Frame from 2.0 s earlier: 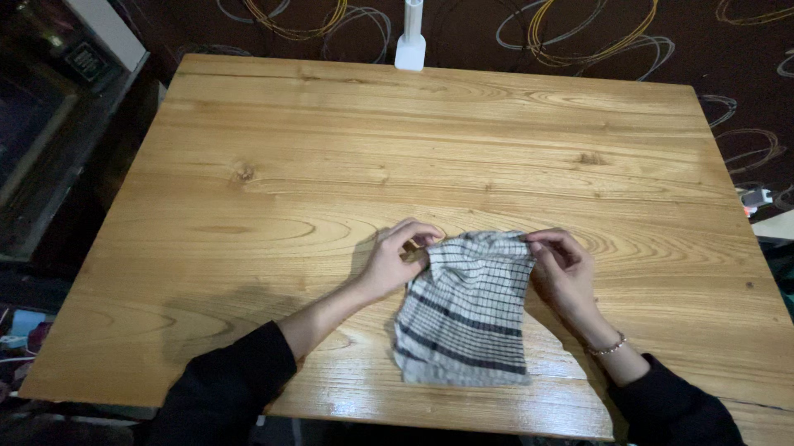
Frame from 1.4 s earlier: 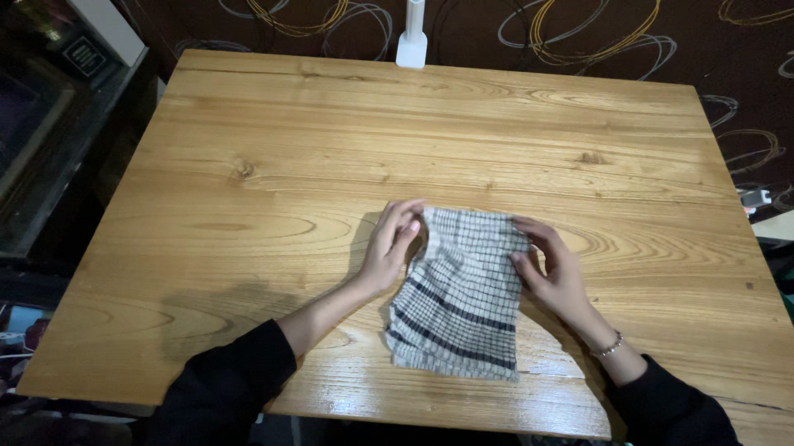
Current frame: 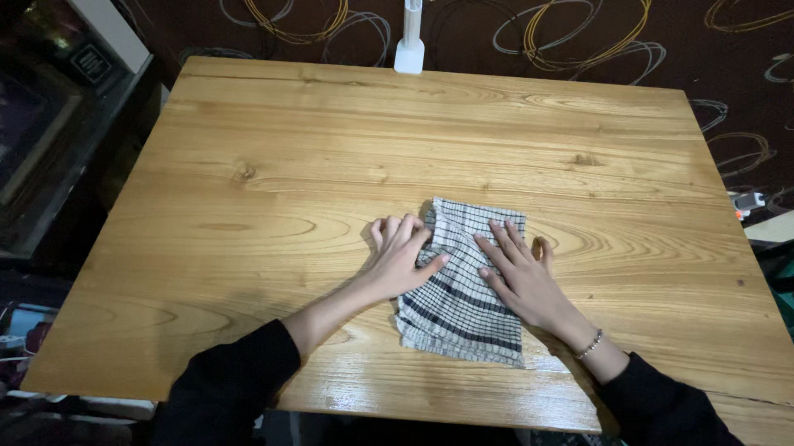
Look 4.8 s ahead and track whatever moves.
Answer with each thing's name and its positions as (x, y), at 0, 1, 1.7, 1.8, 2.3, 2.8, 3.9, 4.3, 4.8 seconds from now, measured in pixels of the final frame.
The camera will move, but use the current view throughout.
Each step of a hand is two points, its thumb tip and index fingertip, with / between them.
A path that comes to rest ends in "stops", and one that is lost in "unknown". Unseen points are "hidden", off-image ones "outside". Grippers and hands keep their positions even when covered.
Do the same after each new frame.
black-and-white checked cloth: (465, 282) (482, 318) (214, 309) (200, 321) (389, 334) stops
left hand: (447, 261)/(429, 234) (437, 282)/(436, 247) (267, 289)/(246, 252) (253, 295)/(231, 261) (528, 309)/(532, 271) (736, 342)/(763, 312) outside (756, 301)/(778, 294) (773, 293)/(785, 287)
right hand: (483, 272)/(478, 237) (469, 285)/(471, 237) (441, 286)/(438, 243) (444, 287)/(440, 245) (542, 315)/(552, 271) (753, 353)/(784, 323) outside outside (793, 358)/outside

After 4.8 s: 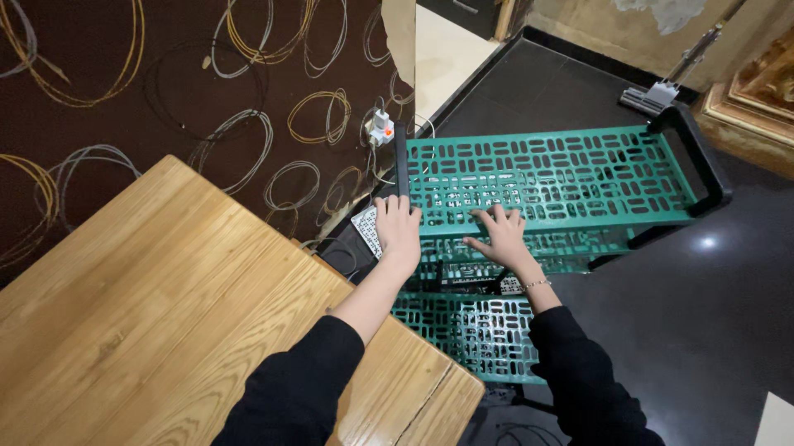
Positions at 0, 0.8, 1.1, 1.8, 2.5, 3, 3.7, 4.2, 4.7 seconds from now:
green tiered plastic rack with black posts: (536, 229) (537, 228) (539, 225) (526, 226) (543, 230) (504, 236) hidden outside outside
green perforated shelf panel: (546, 180) (548, 184) (550, 185) (533, 183) (563, 195) (509, 218) hidden hidden outside
black U-shaped handle: (401, 164) (403, 168) (405, 166) (402, 165) (407, 157) (228, 180) hidden outside outside
black U-shaped handle: (702, 155) (700, 152) (704, 158) (675, 157) (744, 187) hidden hidden hidden hidden
left hand: (408, 227)/(410, 214) (415, 234)/(423, 219) (418, 231)/(426, 219) (410, 235)/(419, 225) (419, 216)/(426, 213) (340, 214)/(339, 214) outside outside outside
right hand: (464, 242)/(471, 215) (475, 252)/(479, 221) (473, 252)/(478, 223) (493, 239)/(481, 220) (502, 213)/(501, 209) (451, 183)/(451, 183) (227, 253)/(212, 259) (149, 393)/(116, 378) outside

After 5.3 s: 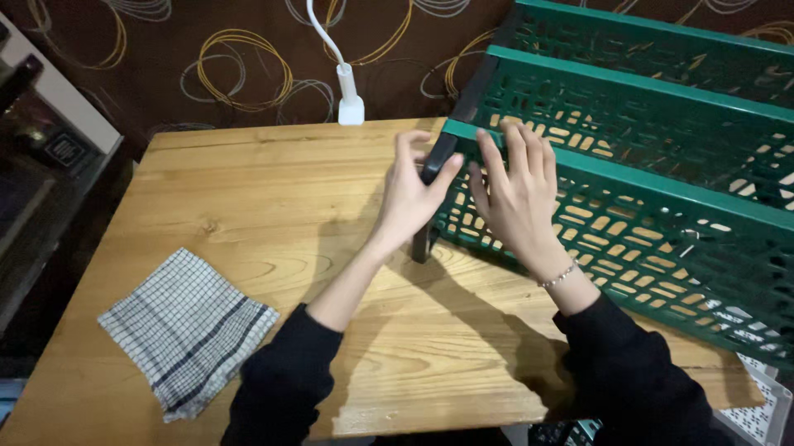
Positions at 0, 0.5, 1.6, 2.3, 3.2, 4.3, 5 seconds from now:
green tiered plastic rack with black posts: (645, 124) (644, 123) (507, 108) (528, 117) (537, 126) (534, 115) (528, 110)
green perforated shelf panel: (620, 242) (622, 241) (421, 255) (495, 237) (508, 240) (503, 237) (493, 249)
black U-shaped handle: (429, 198) (436, 205) (343, 233) (368, 255) (372, 254) (367, 228) (336, 229)
left hand: (457, 157)/(428, 139) (455, 179)/(443, 150) (370, 261)/(340, 223) (381, 295)/(373, 275) (388, 294)/(374, 286) (369, 273)/(378, 278) (360, 266)/(362, 263)
right hand: (476, 166)/(483, 132) (466, 176)/(458, 141) (372, 197)/(358, 158) (392, 273)/(378, 251) (390, 278)/(382, 257) (380, 272)/(379, 251) (363, 274)/(354, 244)

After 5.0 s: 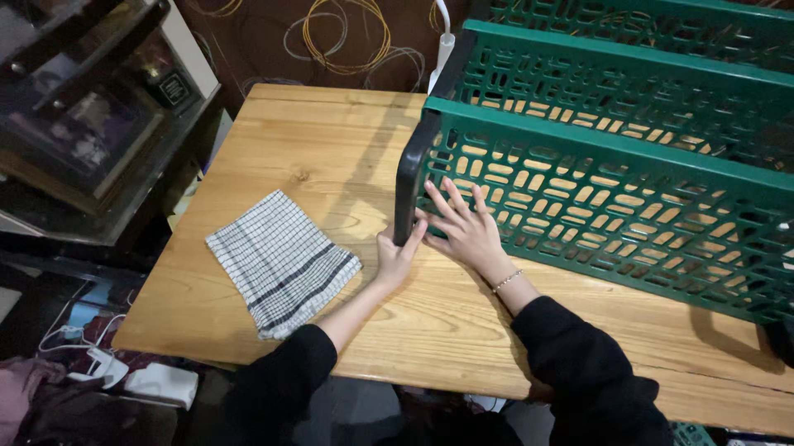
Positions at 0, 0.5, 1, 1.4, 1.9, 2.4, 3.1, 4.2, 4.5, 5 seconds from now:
green tiered plastic rack with black posts: (633, 87) (631, 91) (622, 91) (624, 94) (615, 87) (630, 109) stops
green perforated shelf panel: (608, 204) (611, 216) (602, 209) (602, 209) (590, 201) (549, 197) (549, 197) (549, 197) (549, 197) (615, 246)
black U-shaped handle: (406, 186) (396, 179) (403, 192) (412, 201) (386, 189) (360, 182) (323, 216) (278, 207) stops
left hand: (423, 225)/(424, 223) (410, 218)/(411, 229) (422, 229)/(408, 229) (388, 213)/(418, 238) (352, 208)/(384, 222) (359, 201)/(344, 169) (317, 231)/(308, 204) (335, 222)/(318, 190) (417, 143)/(404, 116) (436, 147)/(436, 137)
right hand: (422, 234)/(419, 204) (416, 237)/(410, 204) (440, 223)/(429, 199) (437, 225)/(428, 198) (449, 226)/(439, 202) (453, 231)/(443, 212) (329, 231)/(318, 205) (333, 220)/(321, 186) (452, 158)/(452, 130) (447, 194)/(468, 169)

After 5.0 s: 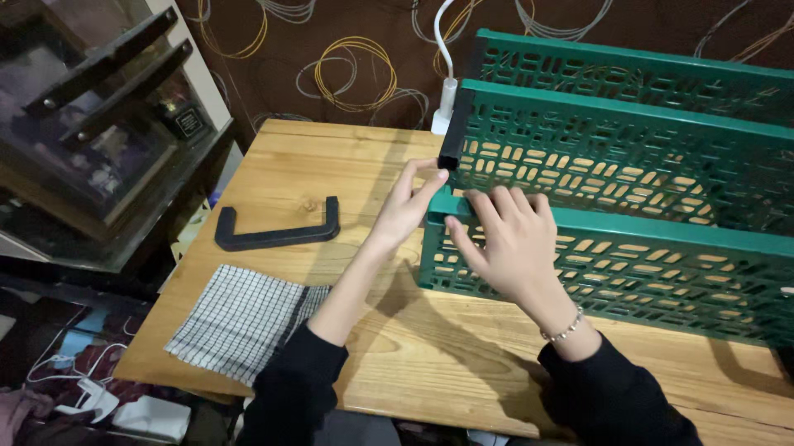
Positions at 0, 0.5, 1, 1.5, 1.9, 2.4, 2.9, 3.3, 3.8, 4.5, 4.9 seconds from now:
green perforated shelf panel: (614, 266) (611, 279) (588, 280) (619, 274) (540, 277) (571, 279) (557, 250) (552, 243) (547, 244) (543, 242) (539, 237)
left hand: (438, 176)/(438, 167) (446, 227)/(438, 204) (320, 178)/(329, 175) (632, 286)/(647, 242) outside outside outside outside outside outside outside
right hand: (451, 220)/(471, 196) (457, 241)/(470, 210) (524, 242)/(542, 205) (629, 297)/(659, 255) outside outside outside outside outside outside outside

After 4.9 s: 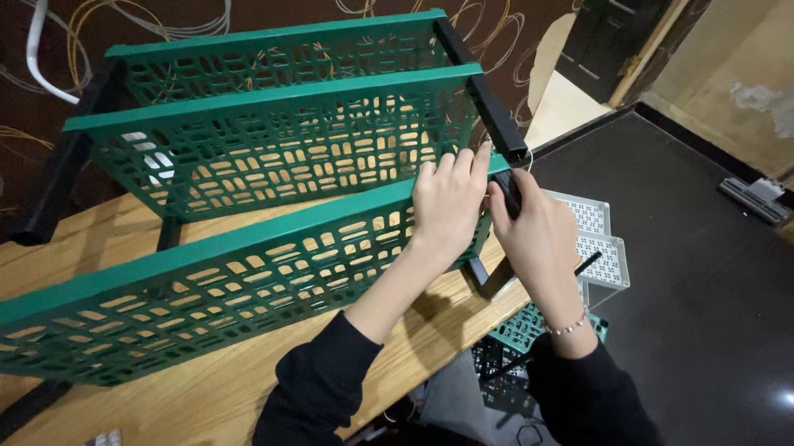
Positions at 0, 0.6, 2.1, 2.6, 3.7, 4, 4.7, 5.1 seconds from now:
green perforated shelf panel: (261, 273) (266, 265) (251, 318) (231, 330) (239, 326) (237, 332) (236, 328) (234, 325)
black U-shaped handle: (509, 248) (511, 247) (443, 225) (428, 240) (436, 231) (479, 191) (441, 261) (429, 273)
left hand: (476, 190)/(483, 141) (483, 203)/(491, 143) (441, 344)/(438, 295) (447, 329)/(441, 298) (459, 322)/(445, 294) (458, 322)/(448, 284) (447, 326)/(438, 293) (354, 360)/(364, 321)
right hand: (491, 190)/(513, 178) (489, 204)/(514, 174) (444, 271)/(458, 271) (455, 322)/(452, 285) (452, 291)/(455, 276) (466, 268)/(476, 261) (467, 321)/(452, 275) (404, 359)/(376, 323)

